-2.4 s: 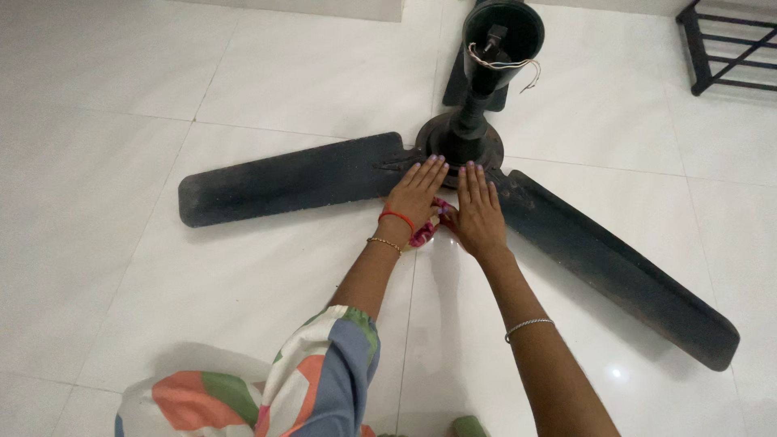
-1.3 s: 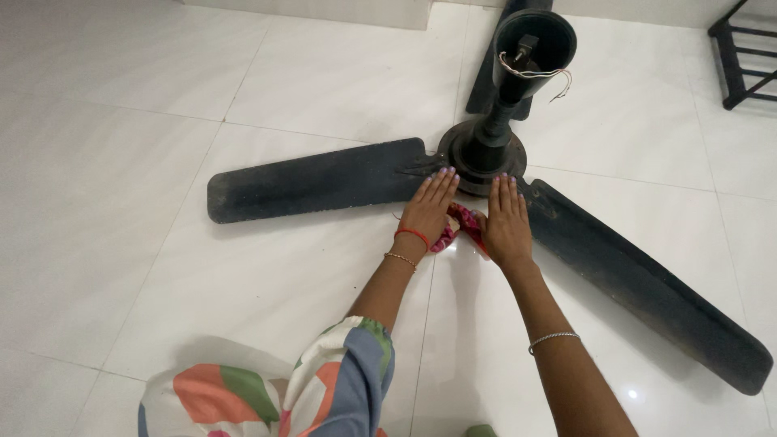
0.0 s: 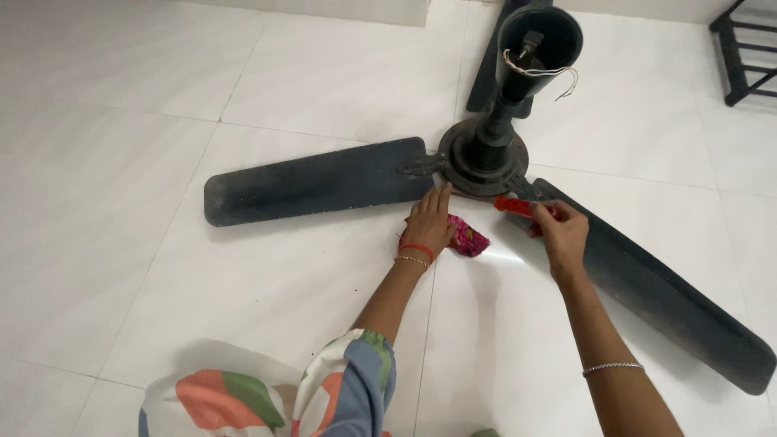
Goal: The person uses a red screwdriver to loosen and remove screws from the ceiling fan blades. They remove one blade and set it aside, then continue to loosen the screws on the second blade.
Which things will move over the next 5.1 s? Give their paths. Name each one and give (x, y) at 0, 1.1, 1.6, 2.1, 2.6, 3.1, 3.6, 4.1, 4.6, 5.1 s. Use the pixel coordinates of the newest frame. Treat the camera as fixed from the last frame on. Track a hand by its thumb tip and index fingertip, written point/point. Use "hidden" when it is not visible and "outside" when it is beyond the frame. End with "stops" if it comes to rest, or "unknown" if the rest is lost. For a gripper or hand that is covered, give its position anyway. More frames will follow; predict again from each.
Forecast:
red-handled screwdriver: (503, 204) (485, 114) (487, 122) (483, 125) (479, 108) stops
left hand: (456, 223)/(448, 185) (433, 181)/(448, 151) (430, 184)/(450, 154) (428, 183)/(448, 153) (433, 188)/(448, 162) stops
right hand: (535, 205)/(531, 205) (500, 104)/(508, 97) (499, 124)/(509, 105) (496, 124)/(509, 101) (485, 94)/(498, 71) (480, 95)/(484, 71) (497, 100)/(495, 85) (495, 99)/(501, 87) (477, 105)/(487, 88) (476, 98)/(493, 84)

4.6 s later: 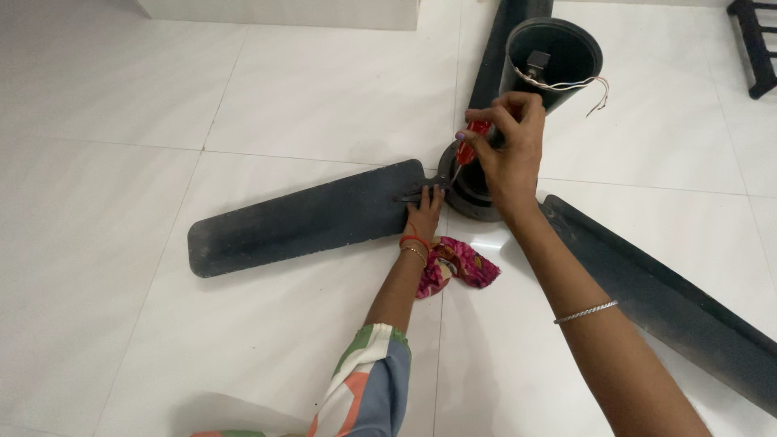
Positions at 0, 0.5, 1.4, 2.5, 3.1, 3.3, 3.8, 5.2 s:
right hand: (464, 136)/(473, 118) (462, 129)/(480, 113) (485, 114)/(482, 84) (466, 121)/(477, 93) (467, 126)/(481, 103) (476, 123)/(483, 89) (467, 123)/(478, 98) (465, 121)/(470, 98)

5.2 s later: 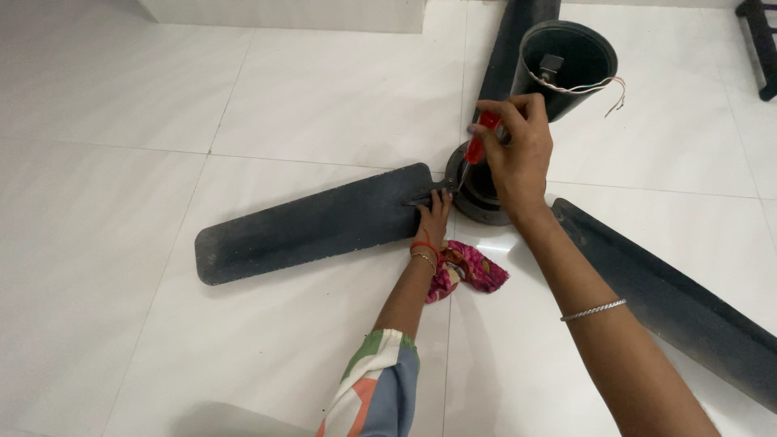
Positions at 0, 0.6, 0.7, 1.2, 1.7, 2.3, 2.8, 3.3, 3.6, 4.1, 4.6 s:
left hand: (445, 223)/(453, 185) (446, 224)/(454, 186) (442, 213)/(453, 182) (447, 236)/(450, 194) (448, 223)/(454, 180) (451, 238)/(454, 187) (436, 217)/(454, 183) (408, 226)/(449, 191) (420, 218)/(451, 183) (414, 224)/(452, 185) (416, 224)/(451, 188)
right hand: (477, 130)/(483, 107) (487, 127)/(481, 98) (493, 127)/(482, 92) (476, 127)/(473, 92) (469, 128)/(465, 94) (475, 134)/(471, 109) (469, 133)/(475, 96) (471, 134)/(472, 101) (491, 132)/(480, 102) (488, 134)/(474, 110) (486, 126)/(487, 98)

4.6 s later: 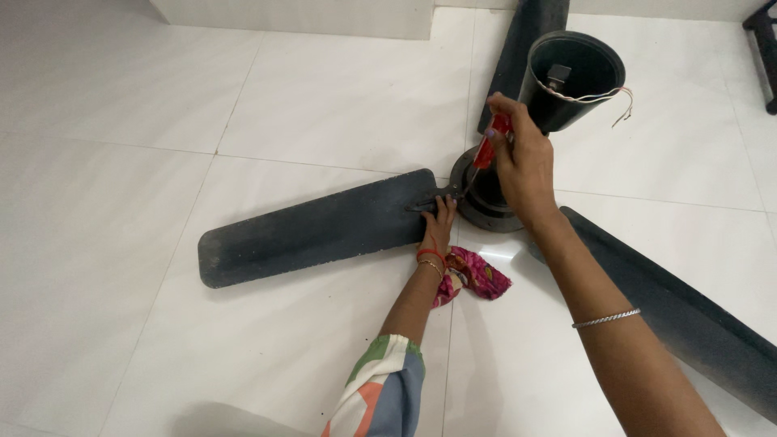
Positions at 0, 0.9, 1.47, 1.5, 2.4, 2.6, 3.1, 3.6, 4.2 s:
left hand: (419, 227)/(455, 193) (412, 231)/(455, 194) (447, 213)/(462, 183) (447, 212)/(462, 183) (450, 213)/(466, 182) (451, 213)/(465, 182) (450, 213)/(466, 183) (450, 213)/(465, 181) (443, 219)/(455, 186)
right hand: (493, 131)/(494, 104) (493, 137)/(491, 116) (498, 140)/(502, 110) (501, 140)/(502, 110) (523, 140)/(524, 110) (514, 146)/(511, 116) (512, 144)/(509, 115) (510, 152)/(507, 123) (489, 144)/(497, 109)

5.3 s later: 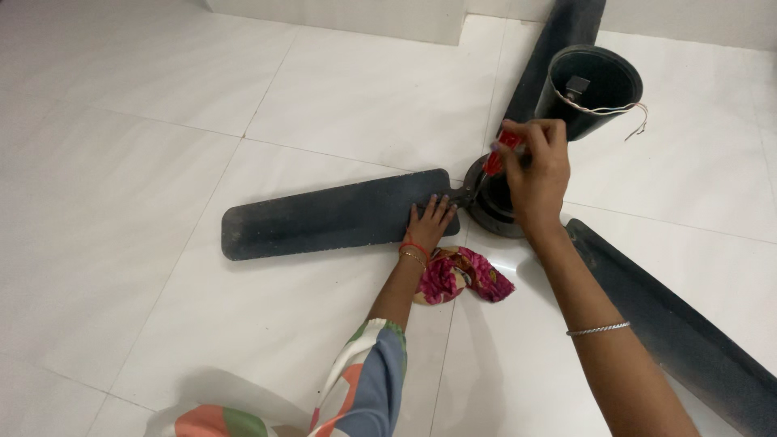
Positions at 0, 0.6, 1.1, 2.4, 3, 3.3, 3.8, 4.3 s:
red-handled screwdriver: (494, 163) (511, 157) (511, 155) stops
left hand: (441, 226)/(456, 200) (453, 219)/(473, 186) stops
right hand: (500, 147)/(508, 129) (531, 132)/(533, 100) (530, 132)/(530, 103) (521, 132)/(521, 102) (501, 136)/(512, 105) (521, 131)/(521, 101) (507, 137)/(529, 103) (513, 136)/(522, 112)

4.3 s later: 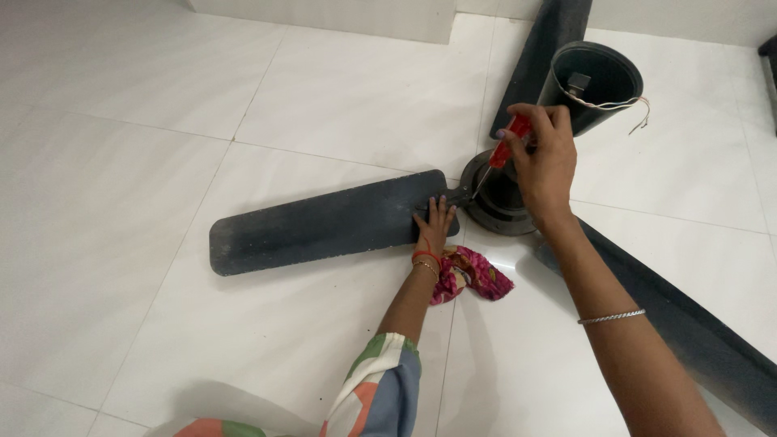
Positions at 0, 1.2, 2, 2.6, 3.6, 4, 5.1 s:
red-handled screwdriver: (499, 157) (560, 264) (556, 240) (549, 248) (493, 166) stops
left hand: (442, 226)/(460, 189) (448, 235)/(456, 210) (470, 205)/(470, 192) (472, 272)/(471, 260) (440, 229)/(455, 201) stops
right hand: (506, 137)/(515, 113) (610, 281)/(625, 264) (604, 266)/(613, 254) (599, 275)/(607, 262) (523, 160)/(522, 134) (520, 158)/(520, 132) (522, 161)/(523, 139)

